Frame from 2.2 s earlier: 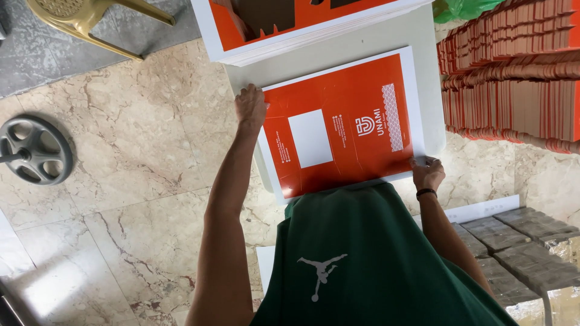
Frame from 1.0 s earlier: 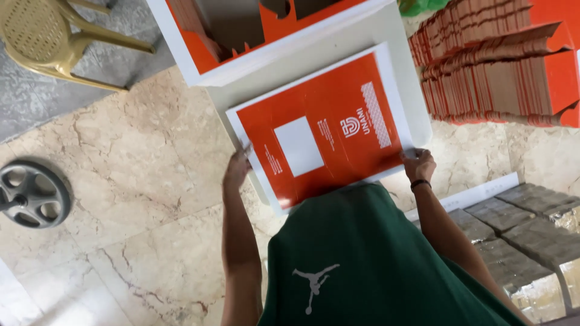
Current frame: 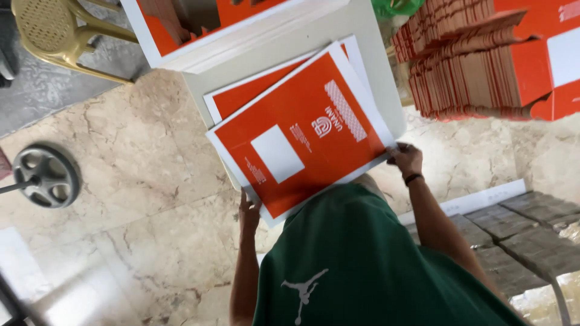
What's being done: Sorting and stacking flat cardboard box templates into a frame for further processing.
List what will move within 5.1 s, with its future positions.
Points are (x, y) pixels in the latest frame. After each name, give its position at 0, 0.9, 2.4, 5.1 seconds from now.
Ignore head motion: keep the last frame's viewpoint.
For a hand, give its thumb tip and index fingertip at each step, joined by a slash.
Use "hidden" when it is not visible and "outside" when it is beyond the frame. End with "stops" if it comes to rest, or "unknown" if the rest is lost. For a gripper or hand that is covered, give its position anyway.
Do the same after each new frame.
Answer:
orange UNAMI die-cut box template: (302, 138) (290, 126) (317, 136) (337, 140)
left hand: (259, 198)/(240, 185) (352, 143)/(337, 108) (313, 100)/(302, 72) (318, 156)/(349, 146)
right hand: (389, 146)/(395, 143) (367, 166)/(373, 175) (397, 149)/(390, 141) unknown

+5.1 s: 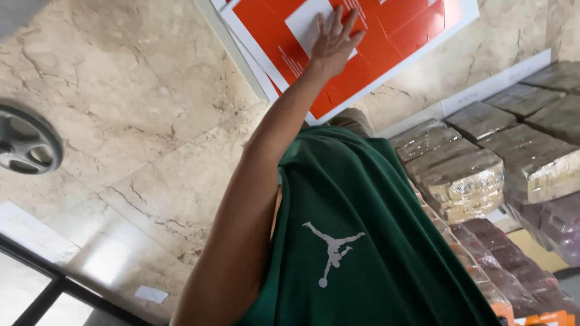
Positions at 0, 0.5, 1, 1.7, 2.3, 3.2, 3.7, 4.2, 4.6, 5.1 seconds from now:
orange UNAMI die-cut box template: (349, 23) (347, 18) (339, 22) (331, 28) (328, 18) (335, 18) (325, 14) (327, 16) (332, 8) (331, 12)
left hand: (327, 50)/(365, 29) (327, 57)/(360, 35) (364, 59)/(372, 23) (371, 60)/(390, 1) (350, 65)/(366, 7) (330, 88)/(348, 35) (299, 108)/(304, 59) (298, 103)/(307, 57) (280, 87)/(293, 35) outside

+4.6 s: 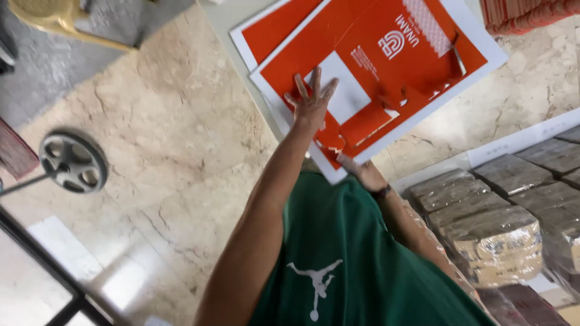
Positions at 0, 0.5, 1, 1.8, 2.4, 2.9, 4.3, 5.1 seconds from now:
orange UNAMI die-cut box template: (372, 63) (370, 66) (386, 95) (328, 81) (333, 82) (335, 85) (354, 81) (355, 77)
left hand: (318, 127)/(335, 84) (335, 54)/(313, 21) (339, 93)/(331, 82) (360, 140)/(366, 136) (414, 112)/(411, 64) (405, 91)/(405, 60) (370, 122)/(367, 72) (381, 107)/(369, 53)
right hand: (334, 159)/(333, 151) (347, 131)/(340, 150) (396, 153)/(400, 155) (431, 17)/(444, 2) (414, 83)/(425, 90) (422, 77)/(426, 86) (386, 115)/(376, 121) (382, 111)/(381, 114)

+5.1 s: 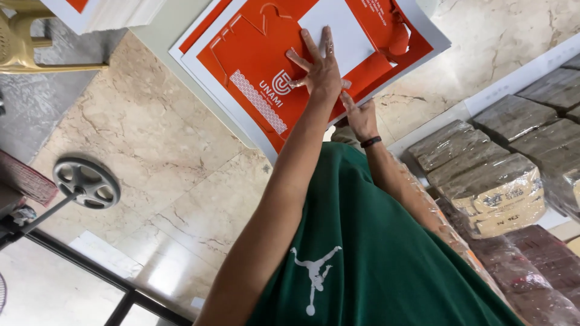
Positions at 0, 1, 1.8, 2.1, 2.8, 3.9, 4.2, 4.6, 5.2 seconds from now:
white-edged orange cardboard offcut frame: hidden hidden hidden hidden (308, 59) (293, 36) outside outside outside
left hand: (348, 84)/(321, 30) (321, 88)/(299, 50) (259, 115)/(240, 124) (267, 116)/(240, 121) (265, 134)/(242, 137) (246, 141)/(217, 151) (177, 89)/(136, 98) outside outside
right hand: (345, 93)/(346, 95) (366, 89)/(362, 114) outside (387, 0)/outside outside outside outside outside outside

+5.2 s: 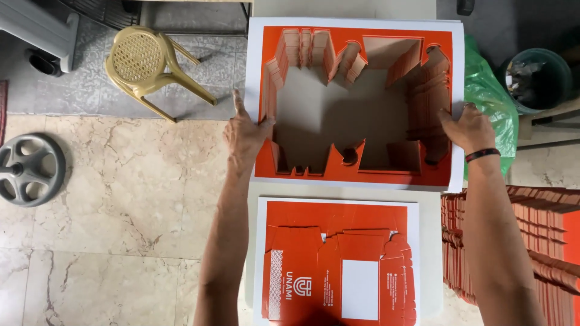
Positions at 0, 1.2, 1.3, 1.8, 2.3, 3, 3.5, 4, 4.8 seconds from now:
orange UNAMI die-cut box template: (337, 285) (337, 285) (337, 280) (347, 288) (356, 300) outside outside outside hidden
white-edged orange cardboard offcut frame: (355, 104) (356, 157) stops
orange UNAMI printed sheet with white border: (337, 222) (337, 222) (337, 222) (337, 222) (337, 222) (337, 222) (337, 222) (337, 222) (343, 270)
left hand: (273, 118)/(231, 91) (278, 265)/(248, 245) (287, 286)/(259, 265) (297, 293)/(277, 273) (291, 321)/(280, 293) (543, 248)/(567, 234) (577, 211)/(559, 179) (572, 207)/(549, 178) (262, 295)/(249, 284)
right hand: (441, 110)/(468, 109) (421, 255)/(435, 243) (411, 284)/(424, 274) (411, 289)/(424, 279) (420, 311)/(430, 303) outside outside outside (401, 316)/(408, 314)

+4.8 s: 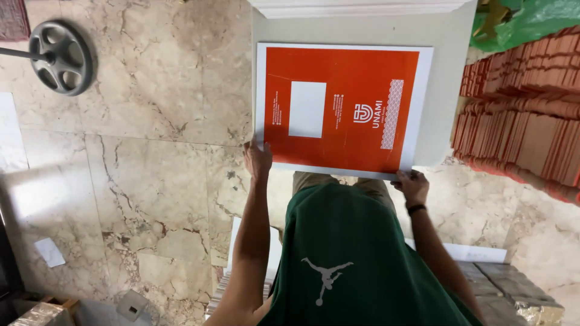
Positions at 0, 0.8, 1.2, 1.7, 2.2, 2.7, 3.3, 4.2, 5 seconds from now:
orange UNAMI printed sheet with white border: (340, 110) (335, 114) (341, 111) (339, 121) (337, 121) (334, 113) (349, 123) (350, 126) (346, 105)
left hand: (267, 145)/(256, 137) (398, 148)/(385, 105) (387, 133)/(387, 94) (367, 113)/(379, 84) (369, 136)/(396, 114) (311, 155)/(342, 158) (334, 144)/(371, 154) (328, 148)/(352, 135) (296, 150)/(319, 131)
right hand: (397, 169)/(405, 170) (396, 170)/(398, 181) (408, 164)/(401, 167) (414, 90)/(411, 89) (430, 99)/(417, 91) (367, 194)/(360, 190) (347, 167)/(340, 170) (350, 168)/(343, 186) (306, 170)/(308, 161)

